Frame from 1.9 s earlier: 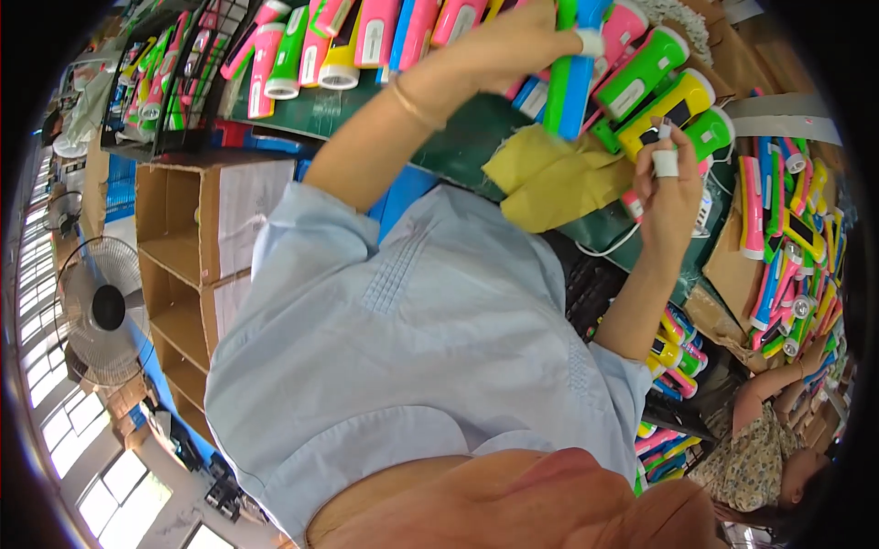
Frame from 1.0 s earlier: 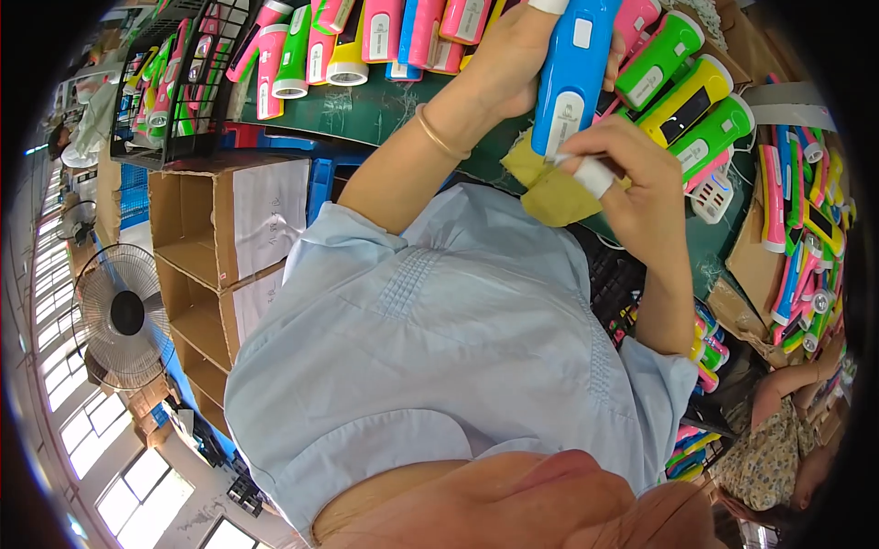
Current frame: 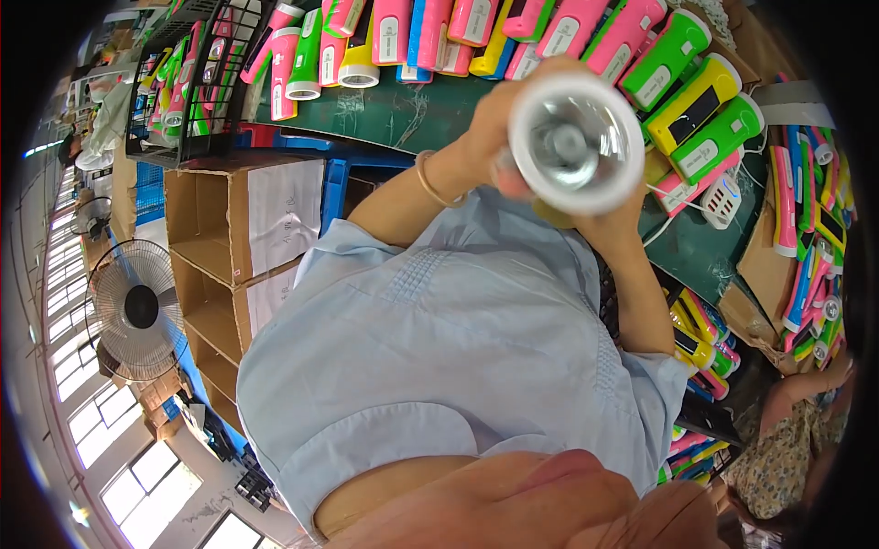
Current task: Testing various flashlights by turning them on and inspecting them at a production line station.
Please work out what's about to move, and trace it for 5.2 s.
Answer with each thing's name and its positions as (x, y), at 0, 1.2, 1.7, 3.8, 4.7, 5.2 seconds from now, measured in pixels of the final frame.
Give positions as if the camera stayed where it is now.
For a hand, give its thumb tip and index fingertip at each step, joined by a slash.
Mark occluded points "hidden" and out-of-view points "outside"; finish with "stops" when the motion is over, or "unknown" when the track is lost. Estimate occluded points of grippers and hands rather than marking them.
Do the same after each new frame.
blue and green flashlight: (574, 143) (576, 100) (588, 81) hidden hidden hidden
pink and green flashlight: hidden hidden hidden hidden (583, 127) (599, 61)
white charging cable: (659, 229) (627, 245) (623, 245) (647, 256) (629, 246) (637, 244)
left hand: (550, 190)/(608, 127) (602, 139)/(589, 54) (621, 99)/(585, 32) outside (603, 89)/(623, 111) (618, 39)/(618, 21)
right hand: (543, 177)/(572, 146) (619, 123)/(612, 133) (609, 101)/(617, 113) (828, 217)/(825, 197) (654, 121)/(660, 103) (694, 132)/(685, 104)

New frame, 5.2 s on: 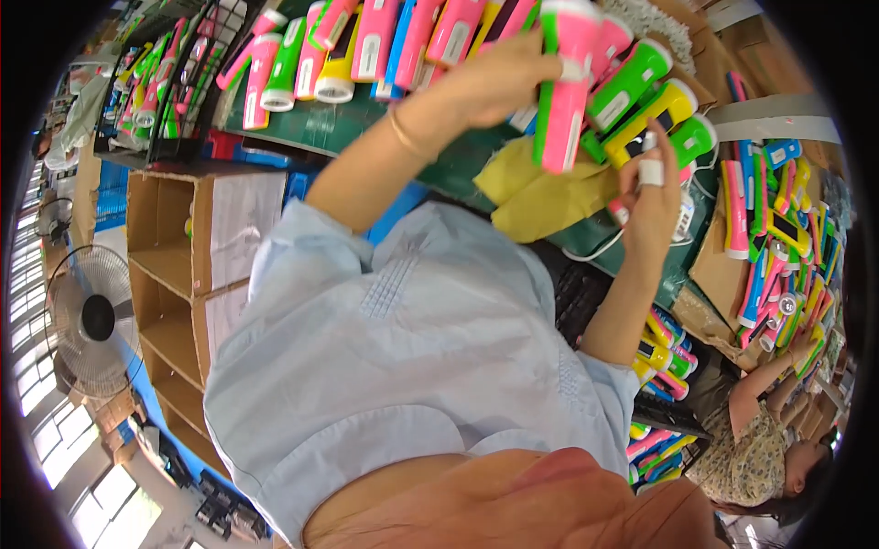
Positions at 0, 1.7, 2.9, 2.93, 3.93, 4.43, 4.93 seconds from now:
pink and green flashlight: (563, 85) (504, 99) (544, 110) (546, 111) (564, 104) (558, 98) (551, 94)
white charging cable: (593, 254) (609, 210) (588, 250) stops
left hand: (583, 66)/(584, 49) (447, 29)/(529, 45) (574, 145)/(560, 71) (575, 146)/(560, 72) (541, 12)/(582, 61) outside/(559, 9) (494, 2)/(568, 43)
right hand: (648, 149)/(640, 124) (511, 238)/(505, 226) (591, 127)/(584, 140) (589, 125)/(586, 136) (568, 127)/(551, 107) (555, 115)/(538, 109) (560, 113)/(562, 97)

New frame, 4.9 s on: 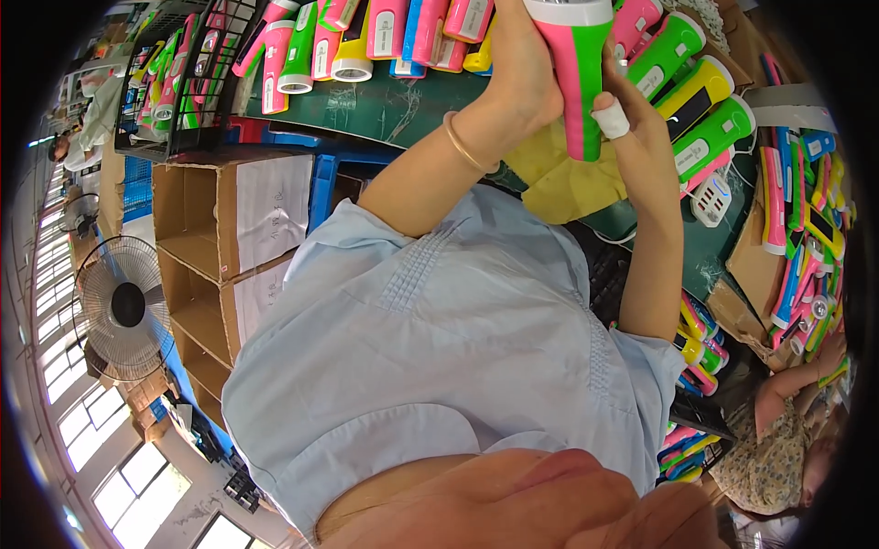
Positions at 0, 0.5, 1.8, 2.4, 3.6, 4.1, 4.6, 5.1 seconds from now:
pink and green flashlight: (578, 69) (795, 199) (820, 151) stops
blue and green flashlight: hidden hidden (622, 180) (567, 106) (580, 79) (589, 80) (544, 63) (594, 92)
white charging cable: (615, 242) (636, 245) (617, 240) (617, 239) (618, 239) (625, 238) (663, 180) (658, 217)
left hand: outside/(590, 14) outside (576, 203)/(618, 176) (599, 74)/(613, 81) (600, 5)/(611, 13) (584, 3)/(607, 17) outside (589, 168)/(609, 66)
right hand: (588, 90)/(590, 72) (807, 206)/(787, 187) (691, 135)/(685, 120) (641, 132)/(636, 108) (612, 115)/(608, 104) (608, 151)/(606, 130) (551, 183)/(543, 155) (553, 153)/(589, 115)

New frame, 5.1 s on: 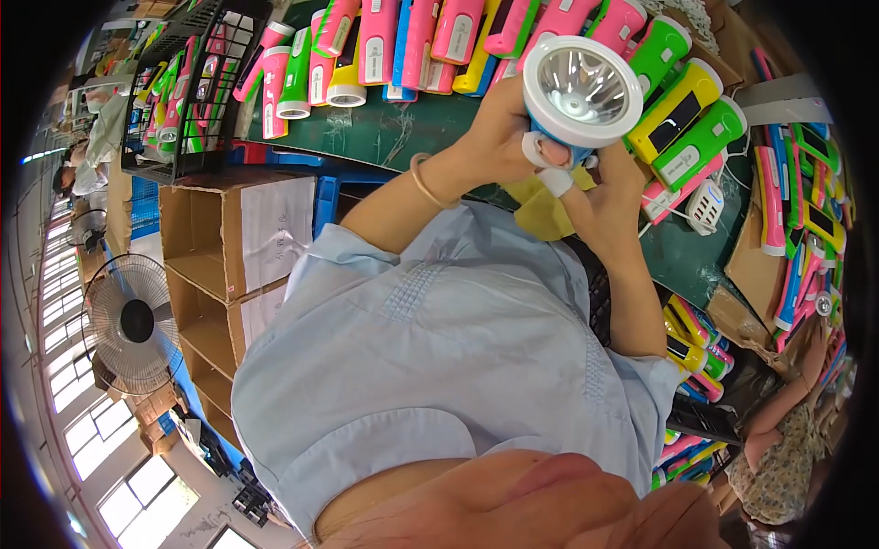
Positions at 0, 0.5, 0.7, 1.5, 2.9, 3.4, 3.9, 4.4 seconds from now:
blue and green flashlight: (577, 107) (548, 114) (548, 115) (576, 104) (562, 94) (696, 124) (811, 147) (811, 147)
white charging cable: (648, 226) (611, 249) (610, 248) (610, 245) (596, 249) (613, 241) (639, 272) (604, 243)
left hand: (571, 184)/(589, 79) (585, 142)/(559, 71) (581, 138)/(561, 52) (600, 137)/(568, 71) (482, 1)/(556, 14) outside outside (535, 85)/(564, 146)
right hand: (542, 170)/(576, 129) (614, 149)/(598, 155) (621, 142)/(607, 152) (608, 116)/(610, 121) (569, 126)/(590, 101) (728, 148)/(674, 138) (825, 194)/(823, 191) (693, 125)/(695, 67)

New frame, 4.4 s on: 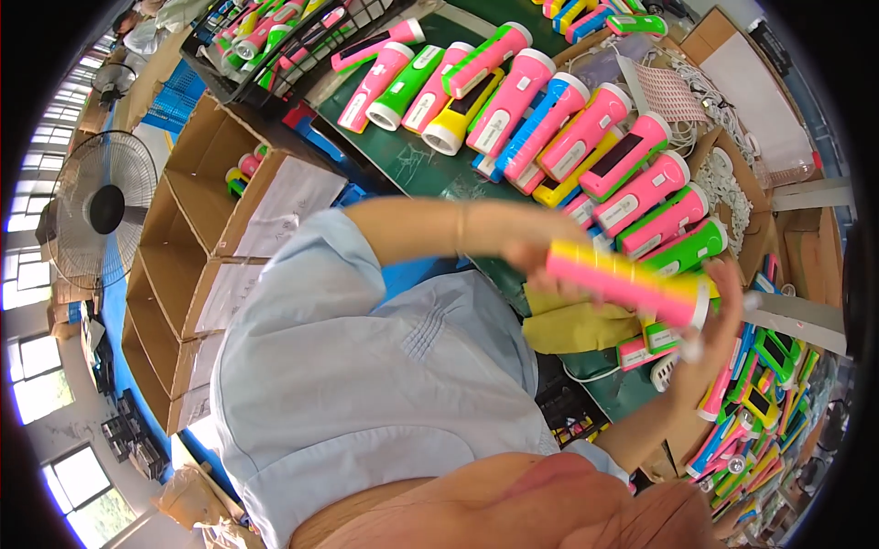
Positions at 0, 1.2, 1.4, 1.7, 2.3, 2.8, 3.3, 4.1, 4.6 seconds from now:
pink and yellow flashlight: (626, 284) (633, 264) (620, 222) (642, 205) (641, 279) (632, 286) (582, 373) (609, 299) (626, 279)
white charging cable: (591, 376) (592, 377) (593, 373) (591, 381) (593, 387) (644, 355) (620, 370) (591, 383) (585, 380)
left hand: (603, 236)/(596, 291) (649, 231)/(651, 235) (679, 196)/(658, 121) (686, 167)/(678, 159) (662, 204)/(677, 234) (642, 188)/(660, 233) (576, 358)/(610, 348) (614, 320)/(633, 246) (617, 303)/(629, 234)
right hand: (697, 322)/(720, 276) (673, 316)/(677, 290) (681, 311)/(684, 287) (674, 302)/(677, 291) (621, 318)/(630, 310) (571, 333)/(584, 312) (557, 316)/(588, 286) (631, 318)/(624, 312) (629, 289)/(629, 302)

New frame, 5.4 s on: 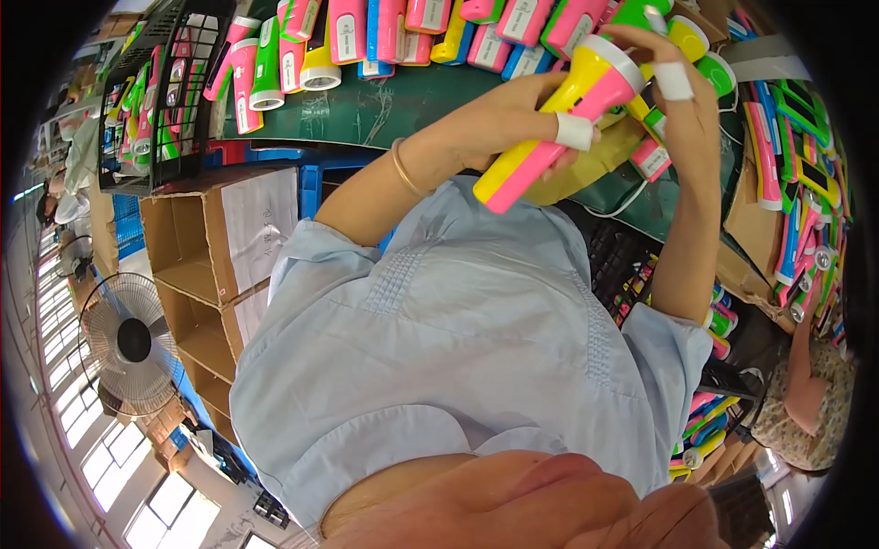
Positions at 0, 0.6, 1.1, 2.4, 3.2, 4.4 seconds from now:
pink and yellow flashlight: (560, 124) (570, 130) (569, 57) hidden (816, 132) (816, 132)
blue and green flashlight: hidden hidden hidden hidden outside (541, 97)
white charging cable: (615, 209) (618, 205) (601, 213) (632, 231) (612, 197) (614, 213)
left hand: (593, 139)/(595, 117) (605, 150)/(591, 105) outside outside outside (566, 53)/(577, 68)
right hand: (665, 54)/(623, 37) (626, 50)/(602, 49) (555, 102)/(572, 78) (817, 159)/(814, 166) (713, 76)/(726, 41) (618, 82)/(621, 64)

